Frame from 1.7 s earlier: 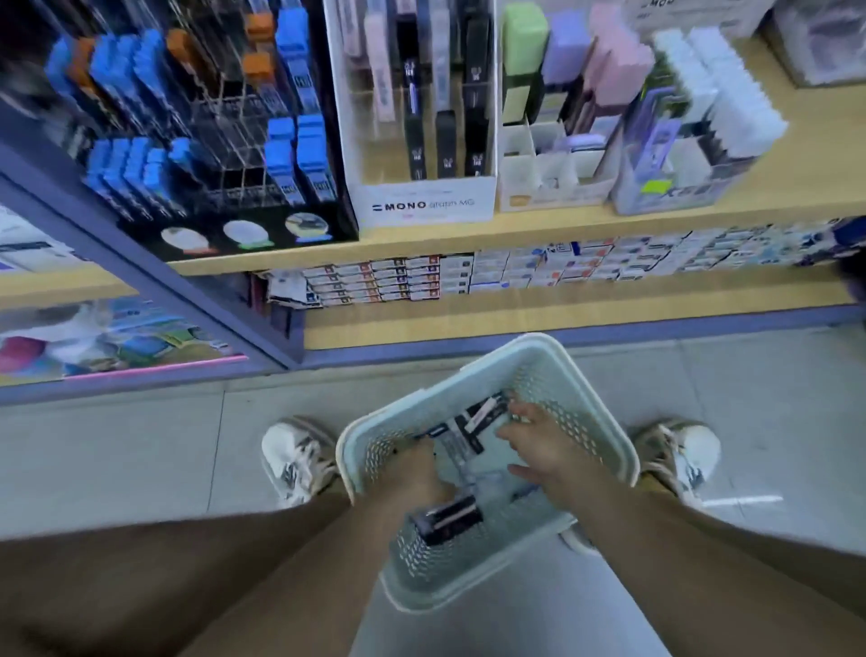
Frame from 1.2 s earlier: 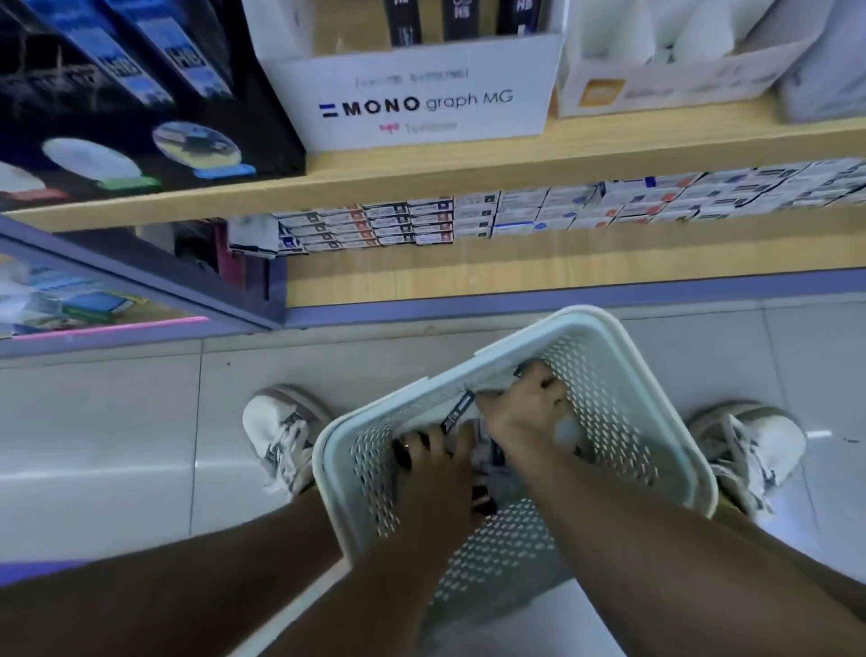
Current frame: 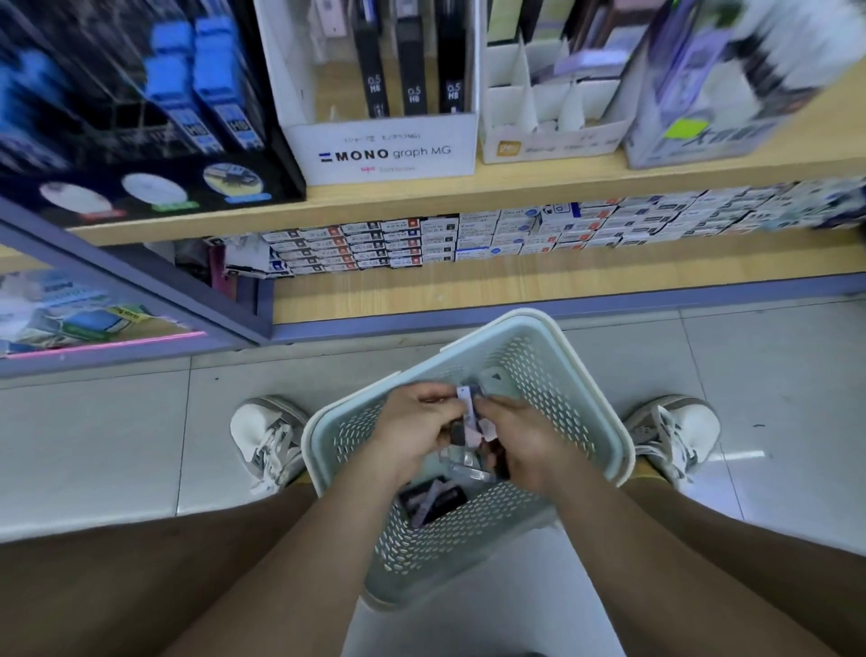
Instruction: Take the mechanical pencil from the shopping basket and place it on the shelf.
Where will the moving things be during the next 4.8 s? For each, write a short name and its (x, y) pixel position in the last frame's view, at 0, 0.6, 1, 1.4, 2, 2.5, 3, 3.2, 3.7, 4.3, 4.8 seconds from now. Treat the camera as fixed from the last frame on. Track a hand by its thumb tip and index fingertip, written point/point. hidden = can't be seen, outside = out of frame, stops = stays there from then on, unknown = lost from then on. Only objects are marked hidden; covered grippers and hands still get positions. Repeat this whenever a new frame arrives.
white-capped lead case: hidden hidden hidden hidden hidden outside outside outside (763, 42) hidden hidden
pink lead case: (468, 413) (562, 488) hidden hidden hidden hidden hidden hidden hidden hidden hidden
light blue lead case: hidden hidden (570, 191) outside hidden outside outside outside outside outside outside
black lead case: hidden hidden (726, 413) hidden hidden outside outside outside outside outside outside
left hand: (469, 407)/(466, 396) (566, 313)/(546, 325) outside unknown
right hand: (469, 398)/(456, 411) (545, 326)/(505, 333) (584, 135)/(589, 190) unknown

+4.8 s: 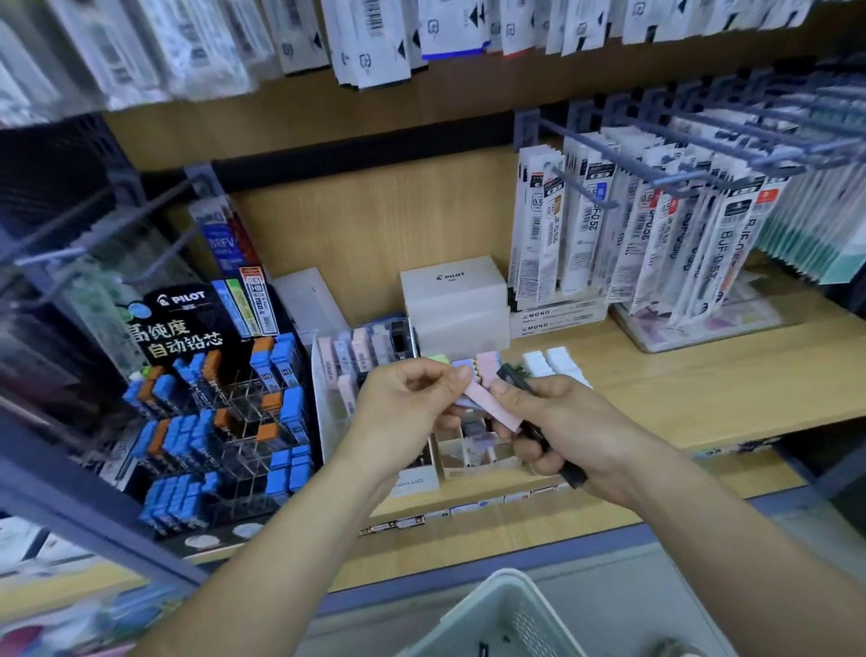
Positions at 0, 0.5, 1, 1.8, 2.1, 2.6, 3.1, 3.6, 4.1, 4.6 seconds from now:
pink lead case: (490, 404) (444, 399) (382, 396) (332, 411) (337, 414) (329, 413) (320, 413) (305, 412) stops
light blue lead case: (464, 368) (458, 365) (446, 361) (431, 385) (411, 390) (419, 402) (406, 397) (319, 332) (338, 349) (338, 354)
black lead case: (514, 381) (503, 364) (492, 358) (471, 374) (460, 382) (457, 376) (460, 401) (466, 389) (450, 403) (432, 389)
black lead case: (564, 466) (520, 447) (498, 445) (495, 458) (493, 468) (492, 468) (488, 474) (484, 466) (489, 471) (501, 473)
left hand: (468, 369)/(473, 383) (430, 399)/(429, 400) (422, 401)/(426, 351) (347, 384)/(346, 383) (344, 382)/(346, 385) (421, 398)/(427, 388) (425, 407)/(432, 374) (319, 322)/(321, 309) (338, 332)/(341, 327) (335, 335)/(344, 328)
right hand: (487, 384)/(487, 412) (470, 364)/(463, 381) (462, 356)/(452, 372) (442, 382)/(428, 401) (430, 399)/(430, 407) (423, 379)/(429, 395) (439, 365)/(419, 389) (451, 382)/(414, 384) (429, 390)/(411, 393) (435, 402)/(412, 404)

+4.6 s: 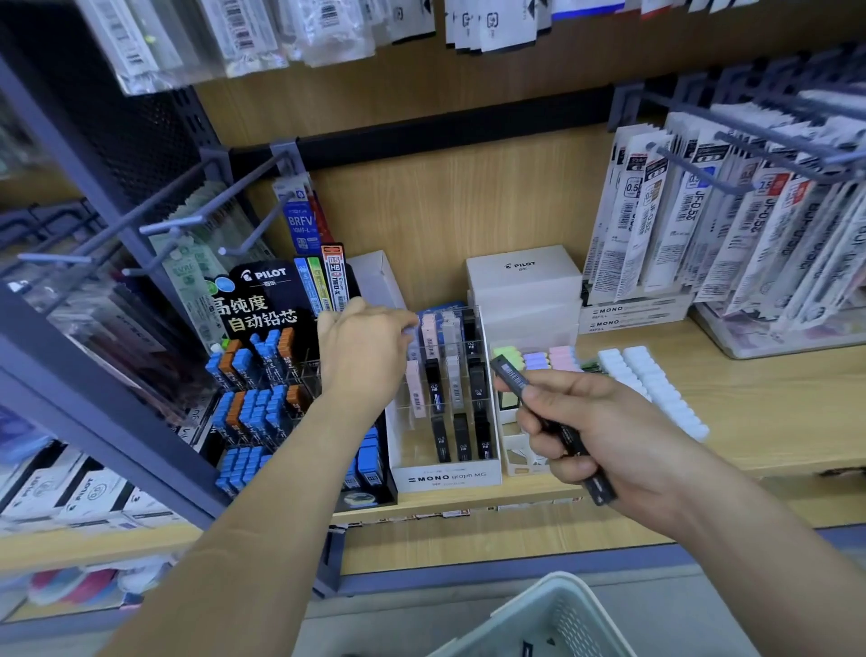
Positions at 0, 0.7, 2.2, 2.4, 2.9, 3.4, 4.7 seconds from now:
black lead case: (516, 382) (530, 357) (436, 388) (435, 390) (435, 394) hidden hidden
black lead case: (591, 477) (587, 452) (593, 442) (588, 436) (587, 427) (559, 389) (437, 393)
left hand: (407, 319)/(414, 313) (523, 378)/(533, 338) (436, 365)/(438, 354) (449, 364)/(425, 369) (453, 366)/(428, 369) (564, 427)/(549, 414) (434, 368)/(443, 357)
right hand: (519, 395)/(494, 396) (530, 362)/(519, 381) (573, 419)/(545, 370) (569, 420)/(541, 370) (576, 420)/(543, 358) (555, 374)/(547, 322) (539, 393)/(523, 387)

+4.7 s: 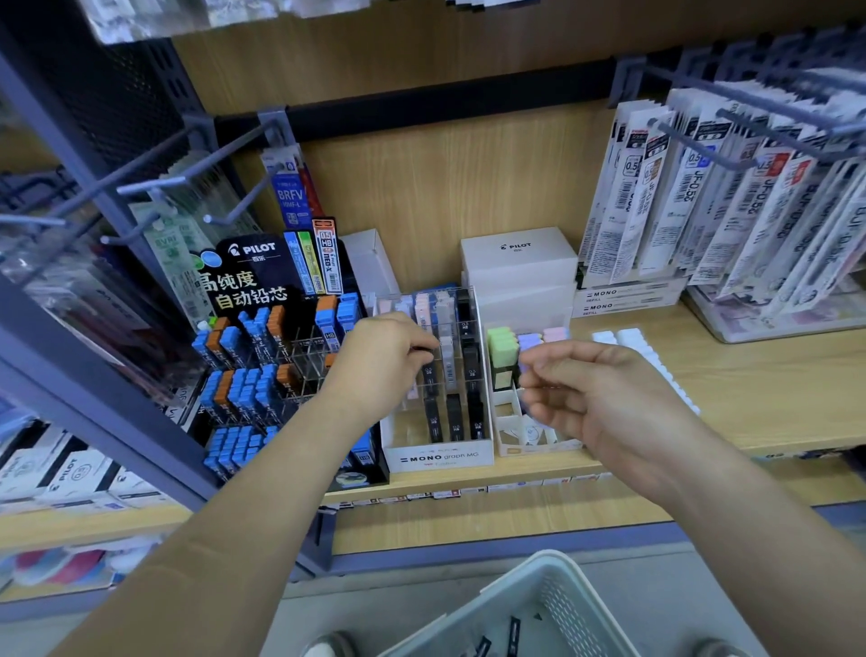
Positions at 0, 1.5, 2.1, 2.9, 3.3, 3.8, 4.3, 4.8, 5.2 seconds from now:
left hand: (428, 348)/(437, 337) outside outside/(472, 646) outside/(498, 633) outside/(520, 643) (539, 642)/(533, 630) outside/(533, 634) outside outside/(548, 649)
right hand: (533, 371)/(518, 365) outside/(542, 655) outside/(539, 611) (541, 651)/outside (557, 650)/(552, 651) (563, 614)/(564, 651) (572, 650)/outside (562, 654)/outside (544, 629)/(548, 646)

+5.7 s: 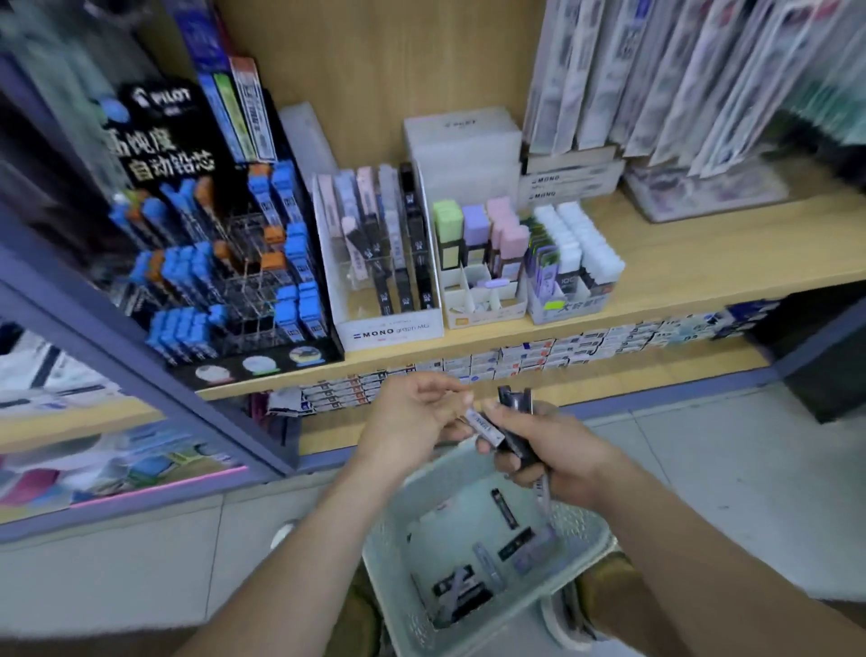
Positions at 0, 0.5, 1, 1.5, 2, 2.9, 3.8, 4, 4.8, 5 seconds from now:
clear lead case: (483, 427) (431, 233) (384, 202) (394, 235) hidden hidden hidden hidden hidden hidden
clear lead case: (541, 493) (549, 316) (530, 243) (516, 252) (520, 201) (451, 153) (392, 219) (392, 231) stops
black lead case: (517, 444) (500, 256) (522, 167) (506, 175) (518, 147) (493, 168) (504, 174) (499, 175) (465, 186) (453, 195)
dark blue-black lead case: hidden hidden hidden hidden hidden (489, 140) (513, 150) (510, 159) (483, 167) (475, 168)
bunch of dark lead cases: (517, 405) (492, 206) (540, 142) (528, 150) (559, 131) (518, 149) (538, 163) (538, 169) (512, 180) (502, 182)
left hand: (473, 399)/(473, 393) (407, 199)/(414, 188) (373, 181)/(376, 177) (387, 208)/(393, 219) (512, 226)/(490, 225) (436, 169)/(442, 174) (388, 198)/(390, 188) (391, 208)/(397, 202) (443, 165)/(448, 181) (437, 178)/(440, 183)
right hand: (478, 404)/(474, 428) (430, 231)/(435, 243) (490, 137)/(484, 163) (473, 147)/(467, 169) (516, 102)/(502, 127) (446, 158)/(449, 173) (484, 168)/(467, 174) (478, 170)/(465, 184) (452, 203)/(438, 182) (439, 203)/(425, 186)

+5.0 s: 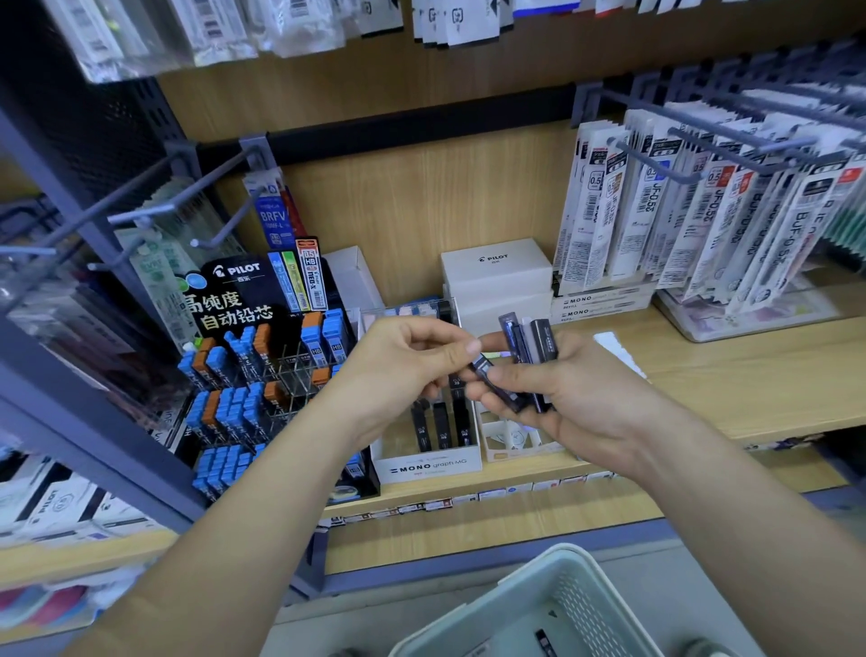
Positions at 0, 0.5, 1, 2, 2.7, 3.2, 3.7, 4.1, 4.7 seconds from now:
black lead case: (497, 382) (412, 393) (415, 422) (421, 427) stops
dark blue-black lead case: (514, 339) (528, 331) (516, 345) (476, 375) (436, 353) (394, 372) (413, 373) (402, 414) (400, 431)
bunch of dark lead cases: (541, 352) (556, 341) (552, 347) (526, 362) (523, 350) (540, 353) (548, 357) (545, 361) (533, 367)
left hand: (478, 346)/(480, 347) (406, 369)/(407, 361) (417, 404)/(415, 395) (464, 360)/(470, 350) (440, 348)/(435, 318) (398, 355)/(394, 350) (411, 363)/(414, 356) (399, 395)/(404, 393) (392, 403)/(398, 400)
right hand: (480, 372)/(466, 352) (511, 336)/(503, 342) (498, 346)/(498, 345) (471, 382)/(465, 368) (471, 339)/(464, 356) (498, 332)/(485, 350) (502, 335)/(493, 351) (498, 336)/(490, 352) (495, 354)/(475, 352)

